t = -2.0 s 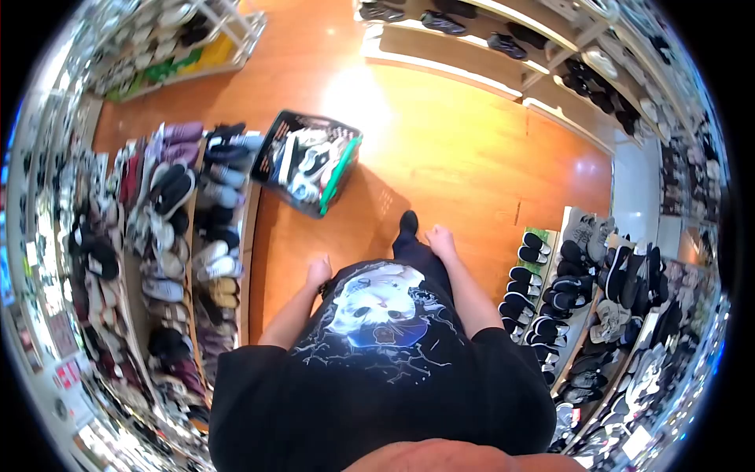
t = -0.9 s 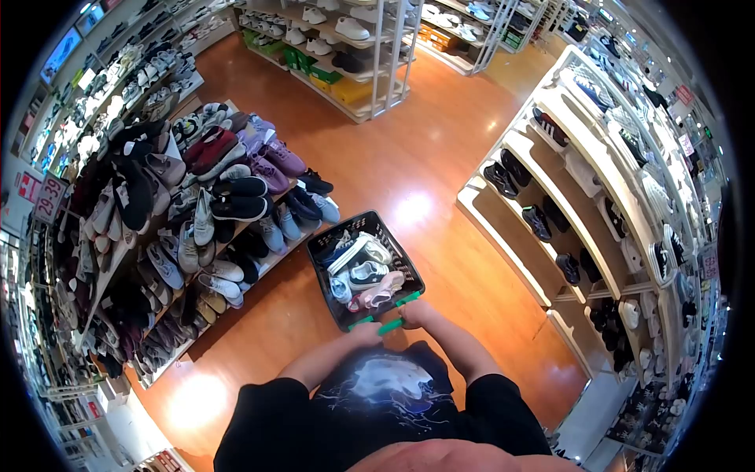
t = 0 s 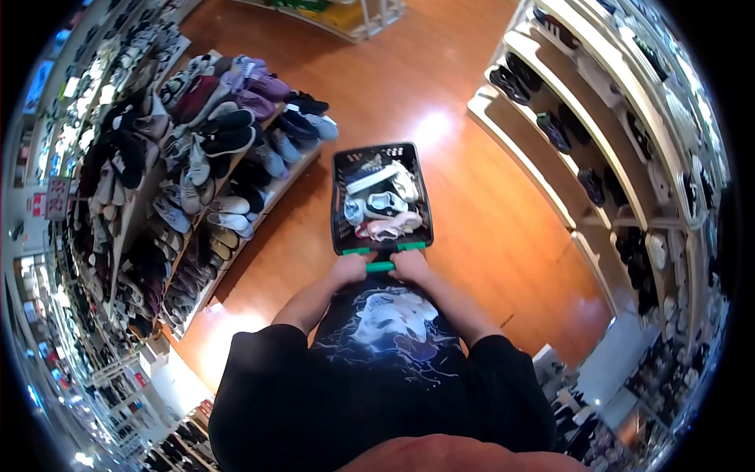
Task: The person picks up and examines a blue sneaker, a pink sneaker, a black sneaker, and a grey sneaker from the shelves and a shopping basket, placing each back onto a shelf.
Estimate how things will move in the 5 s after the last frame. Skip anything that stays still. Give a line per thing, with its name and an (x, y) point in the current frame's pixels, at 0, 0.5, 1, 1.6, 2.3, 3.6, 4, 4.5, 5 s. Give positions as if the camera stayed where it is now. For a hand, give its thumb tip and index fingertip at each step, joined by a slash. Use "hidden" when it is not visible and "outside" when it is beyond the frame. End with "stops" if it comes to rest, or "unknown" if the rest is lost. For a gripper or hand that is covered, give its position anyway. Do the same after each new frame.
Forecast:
black shopping basket with green handle: (381, 201) (381, 158) (385, 118) (394, 64) (395, 24) (398, 4) outside outside outside
left hand: (363, 271)/(366, 265) (355, 208)/(358, 207) (361, 147)/(363, 149) (369, 75)/(371, 78) (378, 34)/(382, 36) (357, 1)/(357, 3) outside outside outside
right hand: (391, 274)/(397, 265) (387, 213)/(392, 210) (389, 162)/(394, 156) (391, 83)/(399, 82) (401, 35)/(404, 37) (363, 9)/(372, 12) outside/(347, 5) stops

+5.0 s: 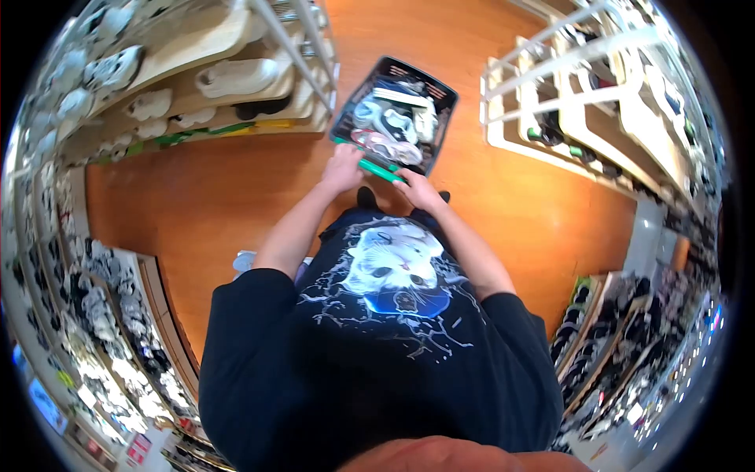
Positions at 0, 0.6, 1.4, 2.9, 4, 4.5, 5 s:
navy blue sneaker with white sole: (400, 93) (400, 93) (400, 93) (390, 107) (452, 151) (482, 185) (538, 215)
left hand: (360, 170)/(363, 154) (366, 177)/(363, 157) (369, 164)/(364, 154) (407, 115)/(401, 116) (435, 156)/(424, 114) (474, 190)/(469, 163) (539, 218)/(535, 208)
right hand: (395, 183)/(396, 176) (395, 184)/(397, 175) (400, 186)/(400, 177) (416, 102)/(412, 107) (514, 153)/(493, 144) (544, 197)/(534, 184) (579, 232)/(578, 221)

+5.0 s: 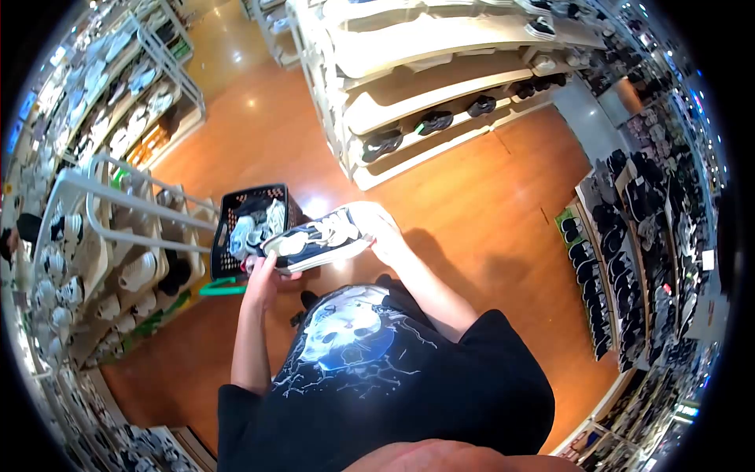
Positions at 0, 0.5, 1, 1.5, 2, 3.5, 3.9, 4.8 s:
navy blue sneaker with white sole: (322, 238) (381, 209) (391, 152) (360, 88) (362, 64) (385, 41) stops
left hand: (274, 252)/(285, 243) (338, 208)/(337, 205) (357, 156)/(355, 148) (335, 112)/(324, 87) (336, 77)/(320, 63) (360, 171)/(352, 174) (323, 282)/(326, 286) (266, 254)/(266, 258)
right hand: (365, 216)/(357, 207) (432, 196)/(422, 185) (438, 155)/(432, 144) (414, 91)/(411, 84) (419, 65)/(411, 63) (403, 121)/(400, 122) (353, 173)/(354, 173) (280, 228)/(288, 228)

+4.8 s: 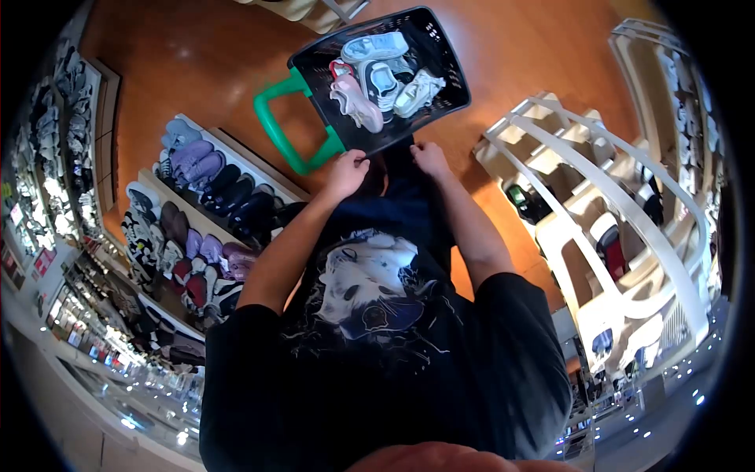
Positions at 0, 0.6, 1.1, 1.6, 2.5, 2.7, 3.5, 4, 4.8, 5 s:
pink knit sneaker with yellow tag: (355, 101) (356, 101) (377, 101) (334, 183) (446, 368) (449, 384) (499, 401) (520, 391) (527, 396) (538, 396)
left hand: (368, 159)/(362, 153) (361, 106)/(361, 110) (370, 95)/(370, 102) (293, 99)/(331, 106) (459, 373)/(464, 360) (461, 380)/(465, 370) (509, 398)/(513, 395) (542, 381)/(532, 380) (543, 395)/(541, 389) (551, 396)/(550, 392)
right hand: (410, 145)/(413, 148) (406, 133)/(406, 136) (387, 130)/(401, 118) (374, 236)/(363, 210) (436, 379)/(445, 373) (437, 395)/(444, 394) (480, 414)/(490, 408) (504, 406)/(514, 402) (513, 405)/(518, 398) (523, 404)/(527, 398)

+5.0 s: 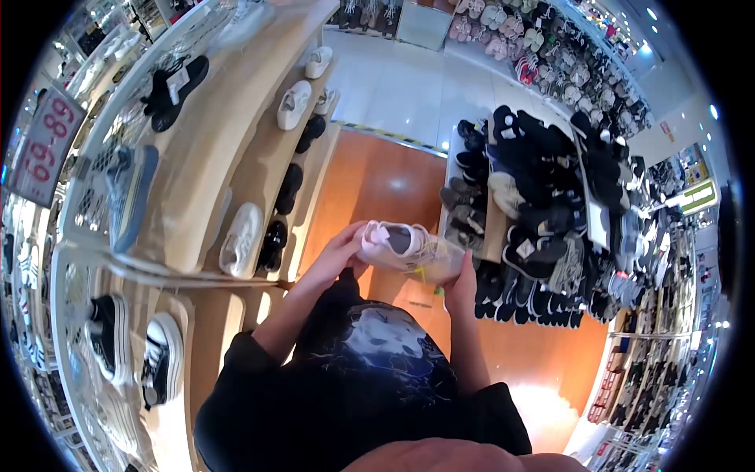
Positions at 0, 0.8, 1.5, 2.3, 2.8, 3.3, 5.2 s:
pink knit sneaker with yellow tag: (410, 251) (391, 82) (343, 16) (306, 6) (301, 5) (307, 6) hidden
left hand: (364, 239)/(370, 227) (370, 92)/(355, 79) (336, 29)/(317, 22) (306, 19)/(290, 16) (301, 17)/(285, 18) (308, 17)/(292, 17) unknown
right hand: (470, 254)/(451, 247) (426, 76)/(421, 80) (367, 8)/(365, 9) outside stops

